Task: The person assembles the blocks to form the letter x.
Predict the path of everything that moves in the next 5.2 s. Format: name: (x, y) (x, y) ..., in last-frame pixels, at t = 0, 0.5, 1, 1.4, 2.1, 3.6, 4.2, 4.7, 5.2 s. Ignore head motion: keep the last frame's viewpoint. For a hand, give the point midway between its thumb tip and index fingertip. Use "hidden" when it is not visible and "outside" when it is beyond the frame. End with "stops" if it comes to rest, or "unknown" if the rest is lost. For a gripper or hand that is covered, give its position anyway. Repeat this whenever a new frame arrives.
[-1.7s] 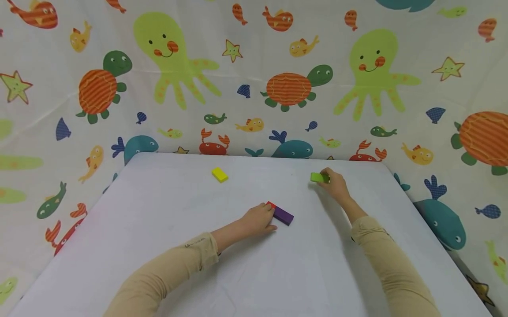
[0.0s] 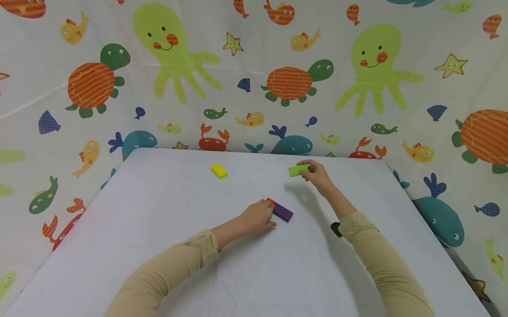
green block: (298, 170) (292, 172) (286, 175) (282, 180) (278, 187) (276, 193) stops
right hand: (295, 167) (290, 167) (284, 170) (281, 174) (276, 180) (275, 189) stops

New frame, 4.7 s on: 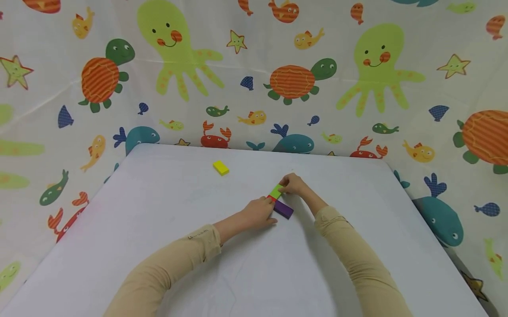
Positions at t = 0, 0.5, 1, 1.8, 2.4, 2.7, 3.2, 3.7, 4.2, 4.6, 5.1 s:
left hand: (270, 215) (270, 215) (269, 215) (270, 213) (271, 210) (271, 207) (268, 198) (258, 192) (245, 183) (233, 172) (221, 166)
right hand: (273, 189) (274, 188) (276, 188) (274, 189) (273, 187) (275, 184) (280, 183) (279, 185) (272, 200) (271, 204) (271, 205)

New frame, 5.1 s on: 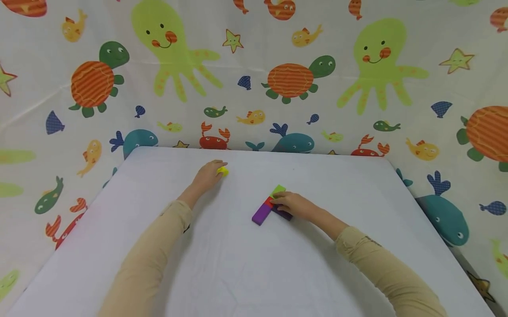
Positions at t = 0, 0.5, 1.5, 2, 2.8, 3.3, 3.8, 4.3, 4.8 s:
yellow block: (222, 170) (222, 171) (222, 171) (219, 175) (212, 173) (212, 172) (215, 177) (217, 182) (222, 182)
left hand: (219, 168) (214, 170) (215, 171) (213, 176) (207, 174) (206, 174) (209, 179) (211, 181) (217, 182)

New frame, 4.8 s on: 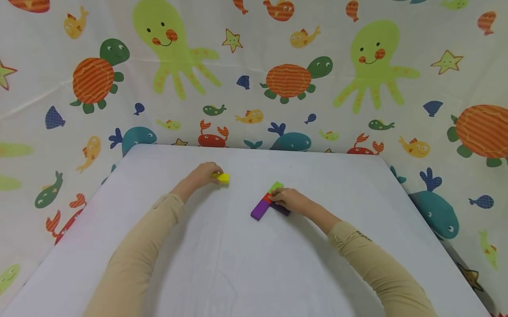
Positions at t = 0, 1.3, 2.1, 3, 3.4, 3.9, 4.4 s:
yellow block: (222, 178) (241, 182) (250, 186) (257, 189) stops
left hand: (216, 179) (236, 183) (246, 186) (253, 191) stops

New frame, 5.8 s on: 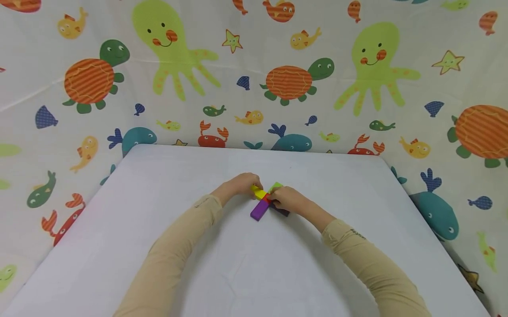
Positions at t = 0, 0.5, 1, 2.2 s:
left hand: (255, 195) (255, 195) (255, 195) (250, 182)

